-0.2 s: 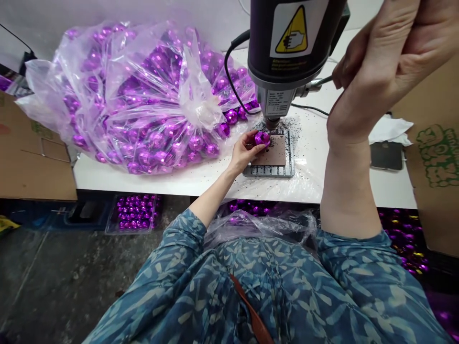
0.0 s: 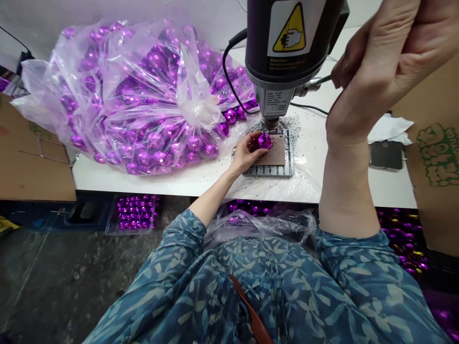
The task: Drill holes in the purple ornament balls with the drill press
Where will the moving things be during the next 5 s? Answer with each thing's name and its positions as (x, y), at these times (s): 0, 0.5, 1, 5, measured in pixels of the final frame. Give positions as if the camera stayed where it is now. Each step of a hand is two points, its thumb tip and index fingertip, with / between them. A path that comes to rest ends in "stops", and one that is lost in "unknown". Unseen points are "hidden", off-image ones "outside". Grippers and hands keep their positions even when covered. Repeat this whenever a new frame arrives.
drill press feed lever: (323, 80) (322, 81) (319, 89) (320, 91)
purple ornament ball: (222, 129) (222, 129) (222, 129) (269, 145)

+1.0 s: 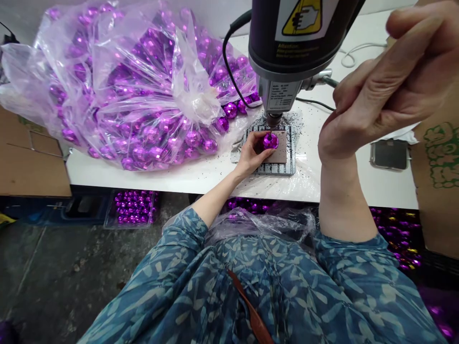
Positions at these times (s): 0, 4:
purple ornament ball: (222, 124) (270, 142)
right hand: (422, 34)/(356, 31) (406, 25)/(366, 21)

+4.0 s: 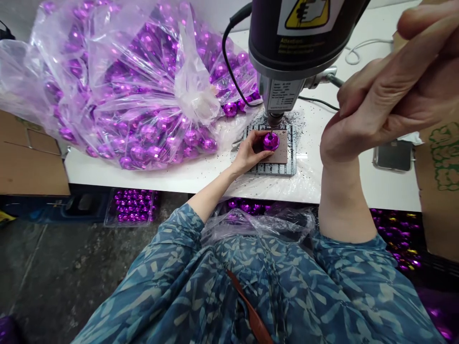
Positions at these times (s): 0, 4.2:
purple ornament ball: (230, 109) (272, 141)
right hand: (426, 14)/(376, 12) (441, 33)/(371, 20)

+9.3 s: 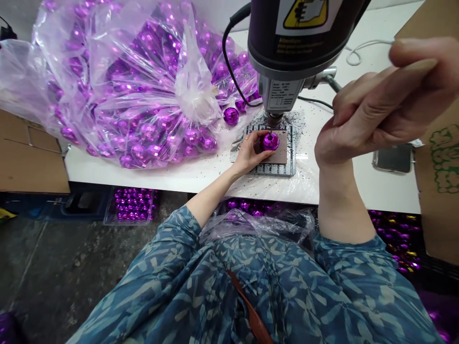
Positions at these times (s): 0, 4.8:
purple ornament ball: (231, 116) (272, 143)
right hand: (413, 66)/(358, 57) (426, 23)/outside

